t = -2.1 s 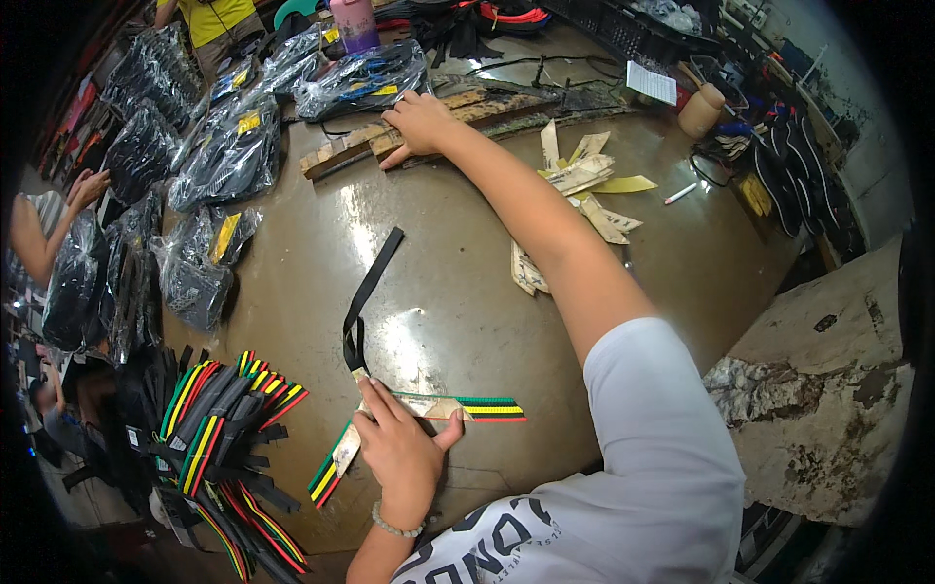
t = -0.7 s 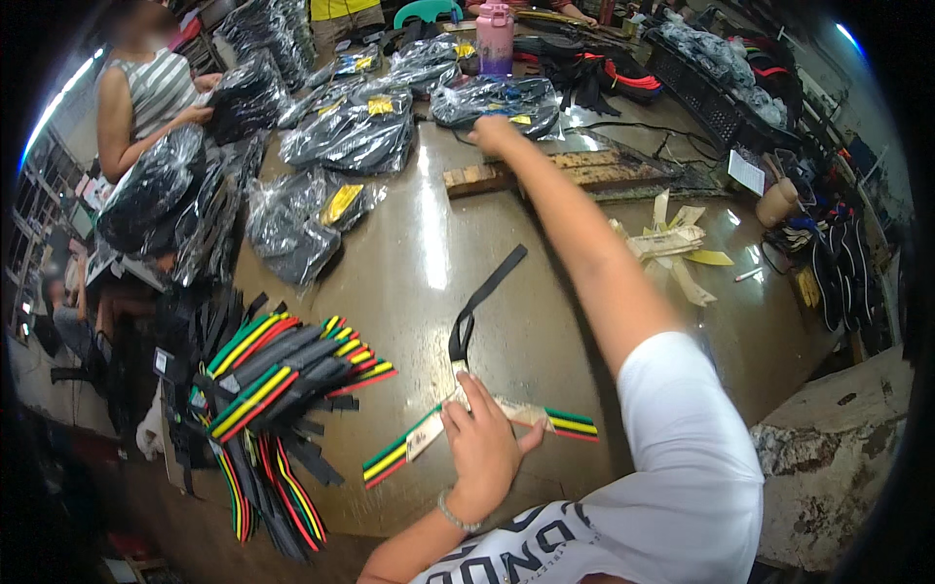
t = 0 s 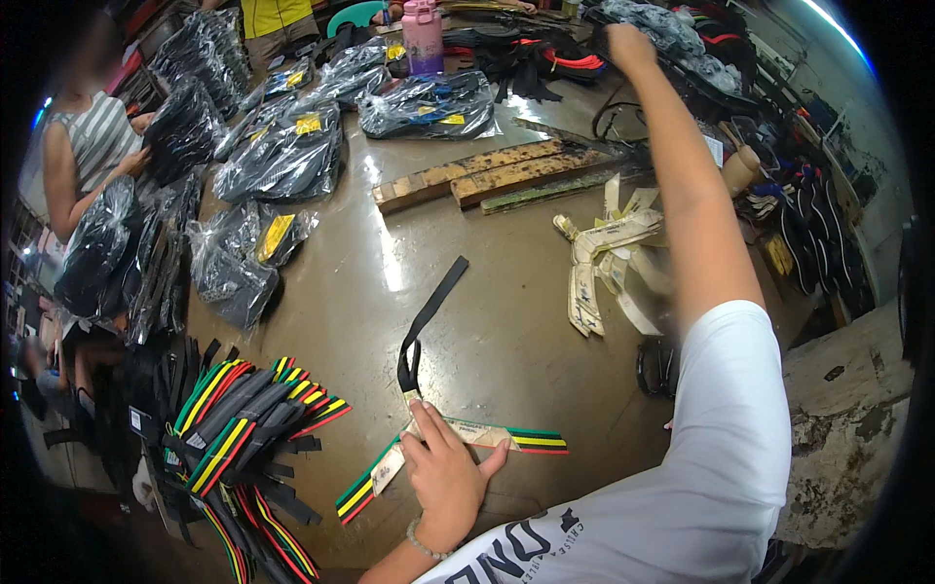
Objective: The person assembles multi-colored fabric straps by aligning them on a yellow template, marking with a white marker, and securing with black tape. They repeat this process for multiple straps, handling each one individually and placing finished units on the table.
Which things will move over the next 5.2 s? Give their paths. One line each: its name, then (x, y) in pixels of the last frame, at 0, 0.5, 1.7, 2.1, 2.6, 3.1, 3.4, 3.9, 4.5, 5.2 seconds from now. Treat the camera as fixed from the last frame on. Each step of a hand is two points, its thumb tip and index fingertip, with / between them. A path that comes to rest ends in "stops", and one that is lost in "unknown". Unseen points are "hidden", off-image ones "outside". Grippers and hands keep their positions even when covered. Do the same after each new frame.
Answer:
white marker: hidden hidden hidden hidden (541, 422) (442, 393) (419, 386) (431, 382) (400, 366) (406, 357)
thin black cord: (611, 105) (632, 121) (646, 132) (641, 150) stops
left hand: (500, 443)/(422, 410) (496, 443)/(418, 410) (491, 438)/(414, 405) (494, 433)/(418, 401) (498, 426)/(418, 395) (493, 433)/(424, 392) (481, 464)/(416, 433) (434, 428)/(413, 401) (435, 427)/(427, 398) (427, 428)/(425, 395)
right hand: (611, 36)/(611, 37) (687, 124)/(686, 125) (691, 155)/(684, 133) (695, 152)/(700, 145) (546, 390)/(520, 407) (445, 406)/(437, 388) (437, 420)/(421, 402) (430, 388)/(415, 368) (398, 380)/(409, 366) (399, 364)/(409, 358)

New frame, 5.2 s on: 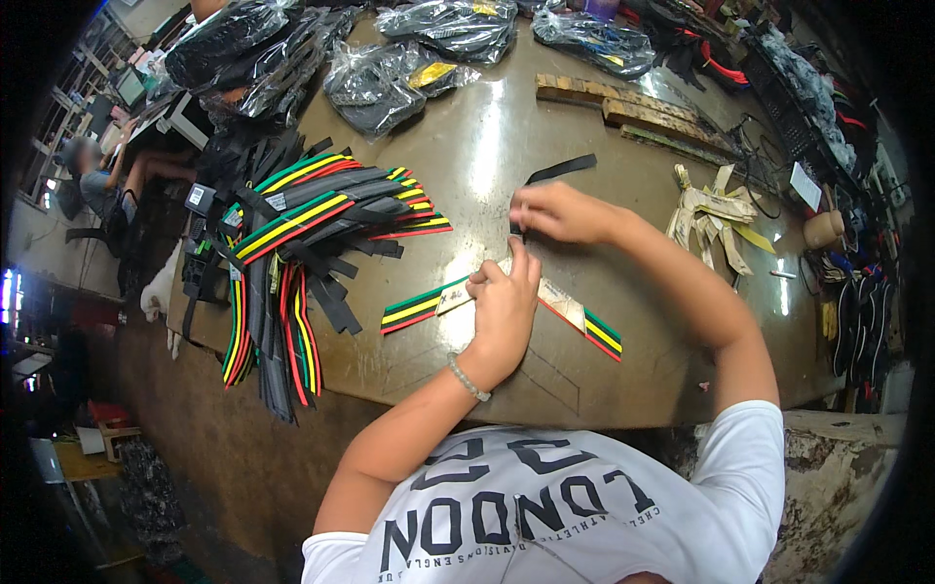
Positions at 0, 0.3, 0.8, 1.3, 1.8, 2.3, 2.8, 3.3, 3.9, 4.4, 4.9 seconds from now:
striped Y-shaped strap with black loop: (517, 258) (517, 258) (517, 258) (517, 258) (526, 259) (442, 196) hidden hidden hidden hidden hidden
pale yellow Y-shaped template: (520, 269) (520, 269) (520, 269) (520, 269) (541, 256) (609, 233) (588, 252) (573, 262) (572, 270) (583, 264) (583, 264)
white marker: (522, 207) (519, 221) (465, 267) (437, 304) (602, 232) (605, 236) (607, 239) (602, 232) (592, 230) (599, 239) (599, 239)
bundle of striped straps: (292, 223) (292, 223) (292, 223) (292, 223) (292, 223) (292, 223) (236, 225) (236, 194) (295, 151) (488, 243) (484, 258)
left hand: (500, 289)/(514, 256) (512, 292)/(508, 259) (518, 340)/(485, 296) (510, 344)/(495, 303) (514, 277)/(506, 249) (439, 222)/(428, 186) (230, 259)/(216, 261) (220, 222)/(205, 220) (281, 201)/(250, 190) (411, 390)/(403, 367) (317, 371)/(336, 360)
right hand: (515, 208)/(522, 211) (512, 216)/(508, 222) (444, 276)/(458, 275) (438, 305)/(450, 301) (558, 286)/(561, 249) (603, 260)/(616, 238) (594, 275)/(604, 251) (585, 284)/(592, 254) (557, 273)/(595, 210) (498, 279)/(510, 217) (403, 453)/(393, 442)

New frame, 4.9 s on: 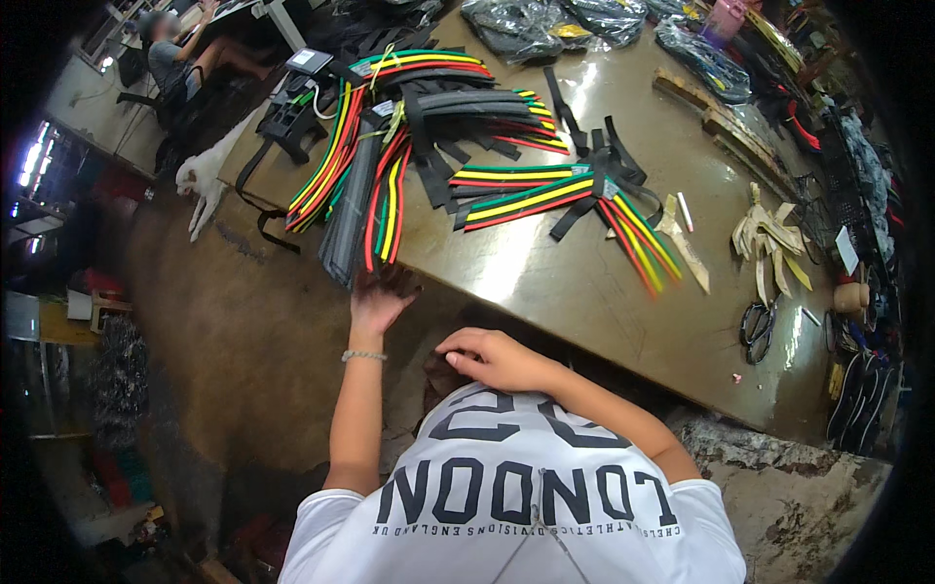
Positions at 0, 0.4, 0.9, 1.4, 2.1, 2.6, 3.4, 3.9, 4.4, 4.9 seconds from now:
bundle of striped straps: (599, 181) (599, 181) (599, 181) (599, 181) (599, 181) (599, 181) (595, 201) (590, 124) (549, 122) (607, 252)
thin yellow tying string: hidden hidden hidden (424, 318) (690, 309) (689, 299) (656, 228) (635, 170) (618, 200) (606, 256)
left hand: (361, 267)/(386, 260) (369, 287)/(384, 276) (390, 316)/(384, 300) (389, 333)/(378, 309) (602, 377)/(614, 345) (654, 318)/(648, 335) (578, 218)/(597, 204) (611, 104)/(589, 95) (546, 74)/(546, 90) (601, 265)/(610, 254)
right hand: (447, 360)/(436, 349) (452, 323)/(448, 311) (420, 299)/(417, 291) (441, 351)/(440, 348) (727, 314)/(719, 311) (714, 320)/(710, 310) (674, 234)/(667, 235) (643, 242)/(656, 214) (632, 247)/(625, 221) (622, 254)/(617, 253)

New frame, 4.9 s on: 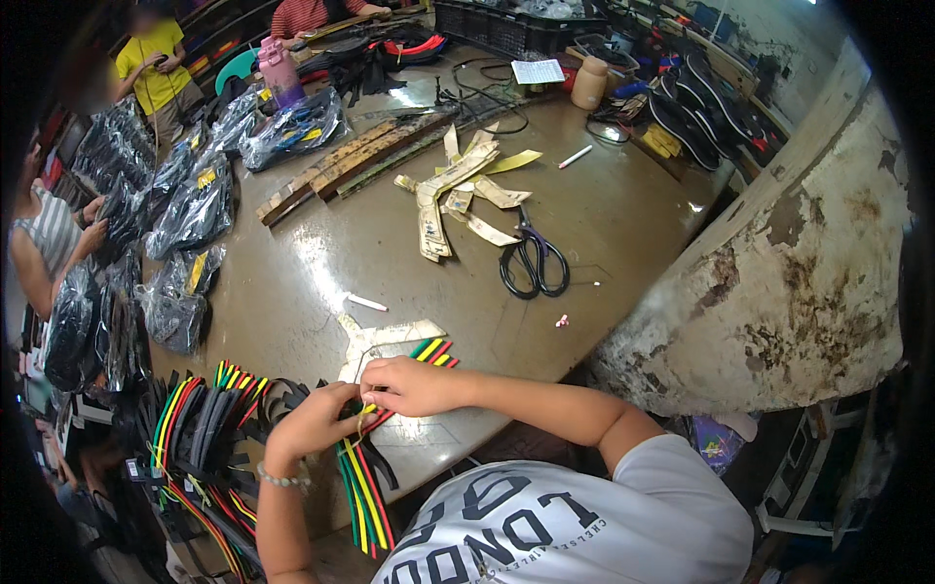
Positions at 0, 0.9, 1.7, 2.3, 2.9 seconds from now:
bundle of striped straps: (355, 416) (316, 394) (338, 416) (343, 411) (346, 418)
thin yellow tying string: (364, 410) (326, 417) (335, 415) (346, 410) (350, 420)
left hand: (369, 418)/(368, 398) (322, 402)/(314, 383) (335, 419)/(339, 419) (352, 427)/(347, 414) (335, 417)/(341, 421)
right hand: (366, 399)/(367, 398) (341, 435)/(344, 437) (339, 403)/(337, 411) (332, 389)/(341, 392) (352, 426)/(338, 415)

